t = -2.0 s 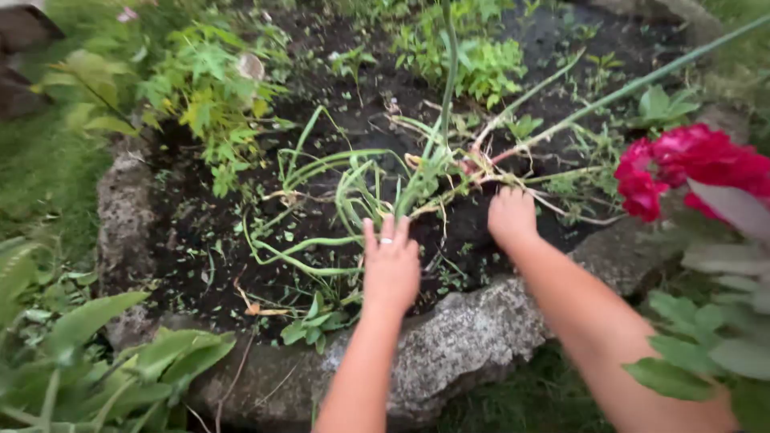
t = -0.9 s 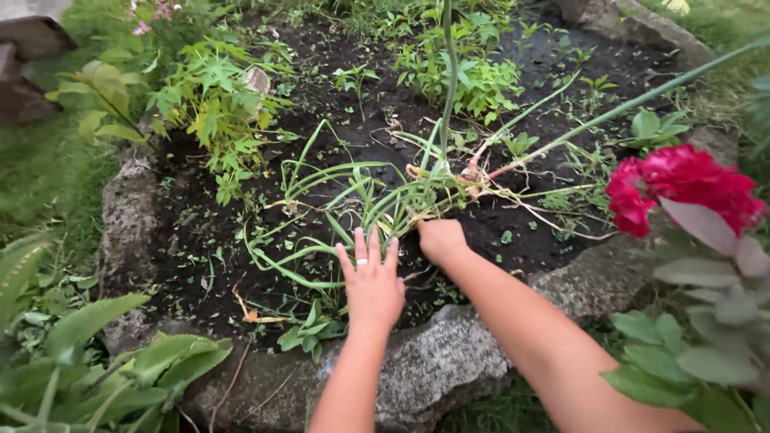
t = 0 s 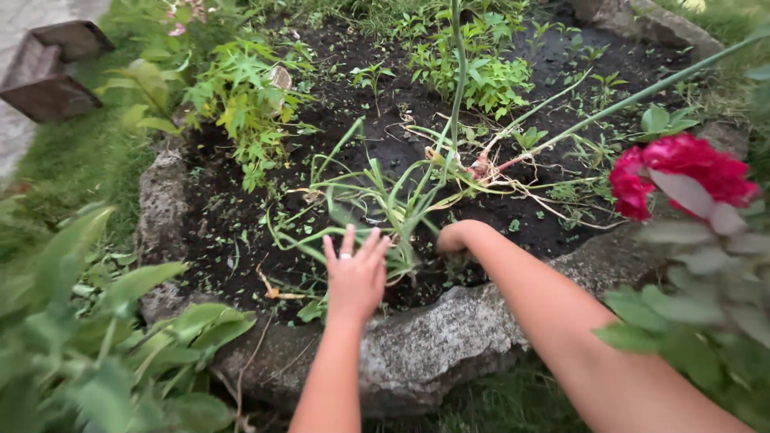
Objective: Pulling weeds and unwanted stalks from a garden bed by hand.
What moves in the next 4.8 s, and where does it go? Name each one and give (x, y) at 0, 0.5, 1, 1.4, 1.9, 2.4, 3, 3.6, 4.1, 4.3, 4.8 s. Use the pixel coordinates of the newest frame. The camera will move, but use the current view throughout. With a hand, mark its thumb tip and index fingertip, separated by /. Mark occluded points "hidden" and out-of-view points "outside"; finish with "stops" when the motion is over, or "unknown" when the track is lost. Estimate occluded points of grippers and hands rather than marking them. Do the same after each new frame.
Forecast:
clump of thin green onion leaves: (379, 210) (377, 213) (376, 217) (370, 213) (371, 221) (372, 220) (367, 207) (333, 219) (329, 218) stops
left hand: (382, 261)/(387, 238) (290, 293)/(286, 280) (397, 276)/(391, 273) (391, 277)/(394, 260) (384, 277)/(376, 259) (396, 285)/(379, 256) (427, 239)/(424, 207) (399, 226)/(369, 218) (396, 234)/(368, 222) stops
right hand: (441, 253)/(448, 260) (346, 298)/(330, 274) (431, 236)/(442, 246) (454, 283)/(455, 272) (452, 274)/(453, 270) (433, 230)/(432, 229) (430, 193)/(430, 186) (417, 198)/(427, 189) (416, 194)/(416, 187) (431, 188)/(434, 184) (446, 187)/(449, 187)

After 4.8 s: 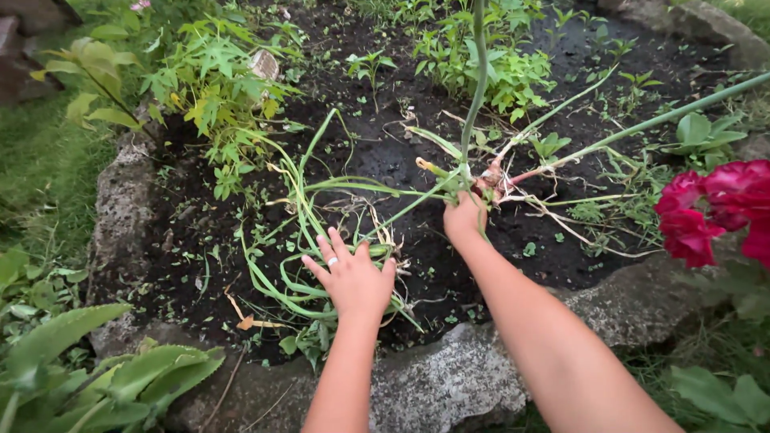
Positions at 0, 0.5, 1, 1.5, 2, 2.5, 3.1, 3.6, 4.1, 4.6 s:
clump of thin green onion leaves: (310, 241) (318, 241) (326, 235) (349, 243) (347, 230) (347, 231) (346, 228) (348, 228) (345, 228) (349, 239)
left hand: (392, 264)/(362, 248) (404, 277)/(364, 251) (305, 293)/(290, 273) (354, 273)/(332, 255) (425, 284)/(410, 261) (421, 279)/(404, 260) (418, 276)/(402, 257) (412, 273)/(394, 253) (411, 273)/(391, 252) (363, 310)/(350, 268)
right hand: (448, 197)/(452, 196) (432, 213)/(435, 212) (347, 338)/(334, 327) (404, 256)/(406, 255) (480, 223)/(491, 224) (468, 223)/(480, 213) (449, 206)/(455, 204) (450, 197)/(446, 192) (448, 196)/(446, 192) (435, 276)/(438, 277)

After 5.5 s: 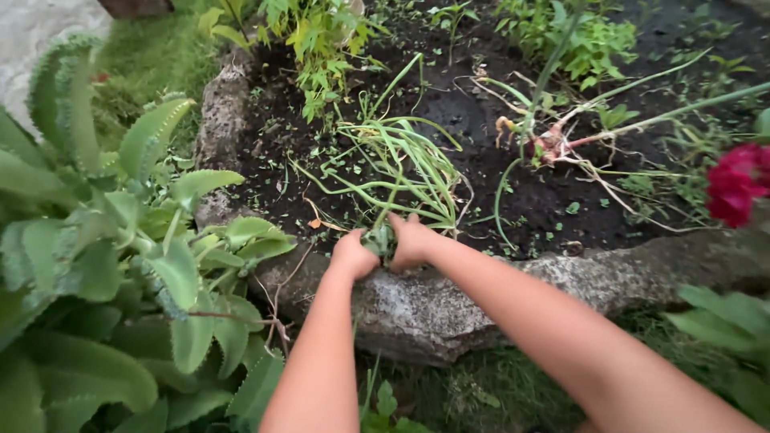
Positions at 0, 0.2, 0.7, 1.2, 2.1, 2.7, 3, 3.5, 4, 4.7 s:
bunch of broad-leaved weeds: (378, 239) (367, 250) (353, 248) (298, 189) (310, 194) stops
handful of wispy weeds: hidden hidden hidden hidden hidden hidden outside outside outside (755, 142)
left hand: (381, 253)/(369, 233) (351, 247)/(355, 243) (328, 241)/(326, 236) (255, 194)/(242, 182) (642, 138)/(617, 133) (650, 154)/(632, 152) (635, 174)/(622, 171) (606, 184)/(593, 188) (590, 200)/(581, 205) (585, 191)/(576, 192)
right hand: (398, 274)/(391, 207) (368, 272)/(355, 224) (340, 246)/(347, 235) (272, 157)/(300, 129) (646, 177)/(636, 196) (623, 209)/(624, 205) (644, 209)/(653, 195) (674, 238)/(669, 245) (665, 150)/(664, 158) (671, 192)/(681, 194)

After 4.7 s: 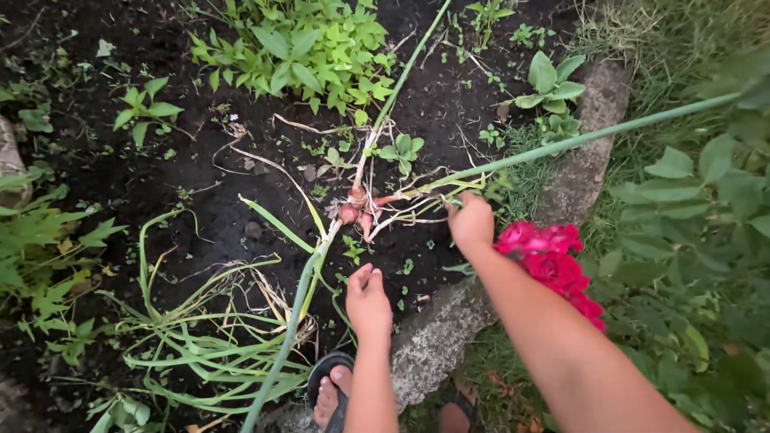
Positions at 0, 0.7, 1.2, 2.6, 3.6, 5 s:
handful of wispy weeds: (484, 192) (421, 298) (401, 282) (378, 160) (312, 152) (298, 151)
left hand: (375, 273)/(371, 267) (394, 272)/(386, 257) (391, 271)/(390, 265) (378, 264)/(367, 250) (367, 262)/(337, 243) (358, 264)/(329, 246)
right hand: (449, 205)/(458, 200) (415, 270)/(411, 267) (400, 257)/(399, 257) (402, 168)/(404, 160) (354, 189)/(329, 154) (341, 171)/(328, 161)

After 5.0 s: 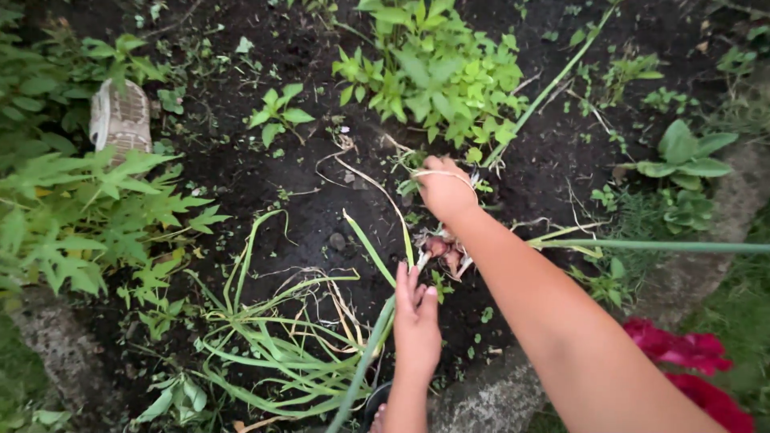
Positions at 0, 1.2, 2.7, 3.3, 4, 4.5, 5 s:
tall thick onion stalk: (371, 349) (355, 372) (392, 401) outside outside stops
handful of wispy weeds: (411, 174) (483, 299) (485, 300) (425, 377) outside outside outside
left hand: (431, 291)/(401, 265) (394, 278)/(393, 265) (424, 285)/(419, 271) (377, 378)/(383, 360) outside outside outside
right hand: (424, 192)/(413, 180) (488, 329)/(498, 324) (499, 331)/(496, 314) outside outside outside outside

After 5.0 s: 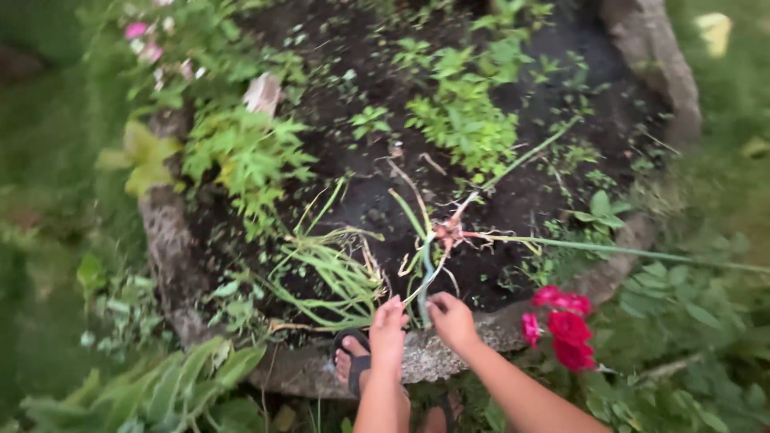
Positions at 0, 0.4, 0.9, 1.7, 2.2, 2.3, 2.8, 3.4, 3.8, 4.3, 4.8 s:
tall thick onion stalk: (426, 279) (432, 261) (436, 260) (436, 247) stops
left hand: (397, 307)/(399, 299) (431, 286)/(426, 280) (458, 269)/(448, 253) (338, 232)/(335, 216) (375, 188)/(369, 172) (393, 183)/(388, 168) (435, 185)/(434, 171) (461, 195)/(462, 187) (457, 193)/(457, 185) (454, 212)/(443, 208) (455, 214)/(432, 208)
right hand: (428, 304)/(428, 304) (478, 288)/(484, 293) (491, 294)/(492, 292) (464, 191)/(463, 189) (479, 188)/(488, 185) (481, 191)/(486, 187) (482, 175)/(484, 169) (486, 171)/(489, 172) (480, 172)/(483, 172) (477, 180)/(480, 169) (472, 177)/(472, 177)

